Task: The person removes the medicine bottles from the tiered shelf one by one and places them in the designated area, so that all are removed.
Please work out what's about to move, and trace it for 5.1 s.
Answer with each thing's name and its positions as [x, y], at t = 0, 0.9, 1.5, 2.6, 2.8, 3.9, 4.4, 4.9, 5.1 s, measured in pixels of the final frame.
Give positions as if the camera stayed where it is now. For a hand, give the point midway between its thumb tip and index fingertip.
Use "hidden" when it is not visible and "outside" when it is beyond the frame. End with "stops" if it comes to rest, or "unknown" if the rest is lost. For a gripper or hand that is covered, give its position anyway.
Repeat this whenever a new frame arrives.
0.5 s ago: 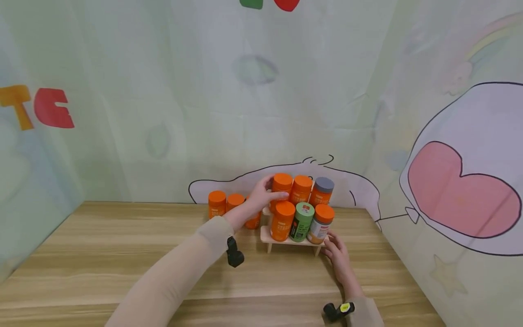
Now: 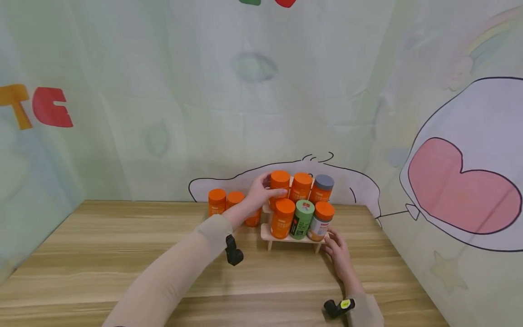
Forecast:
orange medicine bottle: [279, 187] [256, 181] [223, 177] [193, 194] [194, 199] [199, 206] stops
left hand: [272, 180] [248, 170] [216, 166] [186, 184] [187, 189] [192, 195] [190, 193] [188, 182] [193, 176]

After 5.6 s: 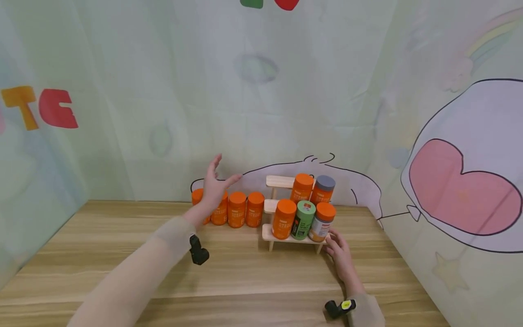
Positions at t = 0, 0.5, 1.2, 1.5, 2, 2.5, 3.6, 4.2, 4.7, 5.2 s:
orange medicine bottle: [302, 190] [302, 190] [302, 190] [302, 189] [302, 189] [301, 189] [275, 178] [241, 173] [216, 174] [193, 175]
left hand: [222, 163] [260, 161] [292, 177] [295, 182] [296, 184] [294, 184] [268, 168] [235, 161] [209, 162] [185, 163]

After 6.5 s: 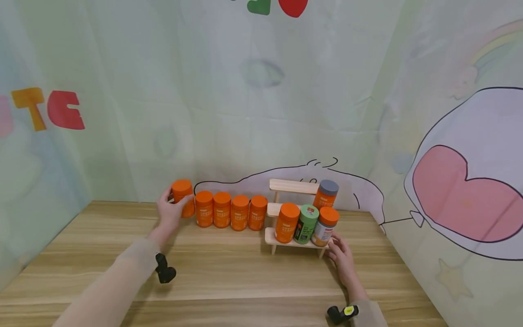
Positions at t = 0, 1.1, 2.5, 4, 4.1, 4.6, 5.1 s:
left hand: [176, 187] [176, 196] [176, 186] [293, 171] [298, 173] [314, 180] [318, 187]

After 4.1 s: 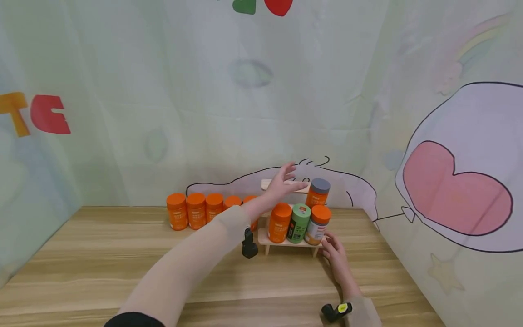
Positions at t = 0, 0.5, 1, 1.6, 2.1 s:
left hand: [290, 172] [306, 179] [311, 185] [311, 188] [309, 184]

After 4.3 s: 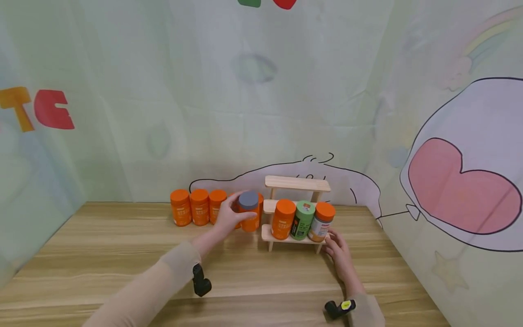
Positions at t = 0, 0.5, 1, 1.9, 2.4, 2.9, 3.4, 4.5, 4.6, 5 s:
orange bottle with gray lid: [248, 212] [251, 222] [253, 227] stops
left hand: [244, 201] [245, 212] [248, 216] [243, 213] [236, 202] [256, 198] [274, 203] [279, 209] [279, 209] [272, 207]

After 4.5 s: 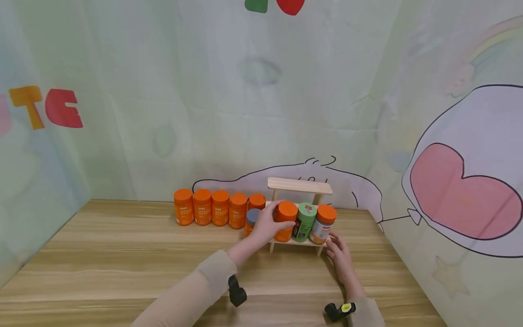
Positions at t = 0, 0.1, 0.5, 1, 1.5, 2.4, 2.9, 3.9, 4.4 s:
orange medicine bottle: [285, 222] [285, 222] [279, 222] [265, 217] [243, 223] [235, 225] stops
left hand: [281, 210] [280, 210] [274, 208] [260, 204] [238, 210] [229, 213] [227, 213] [241, 203] [268, 204]

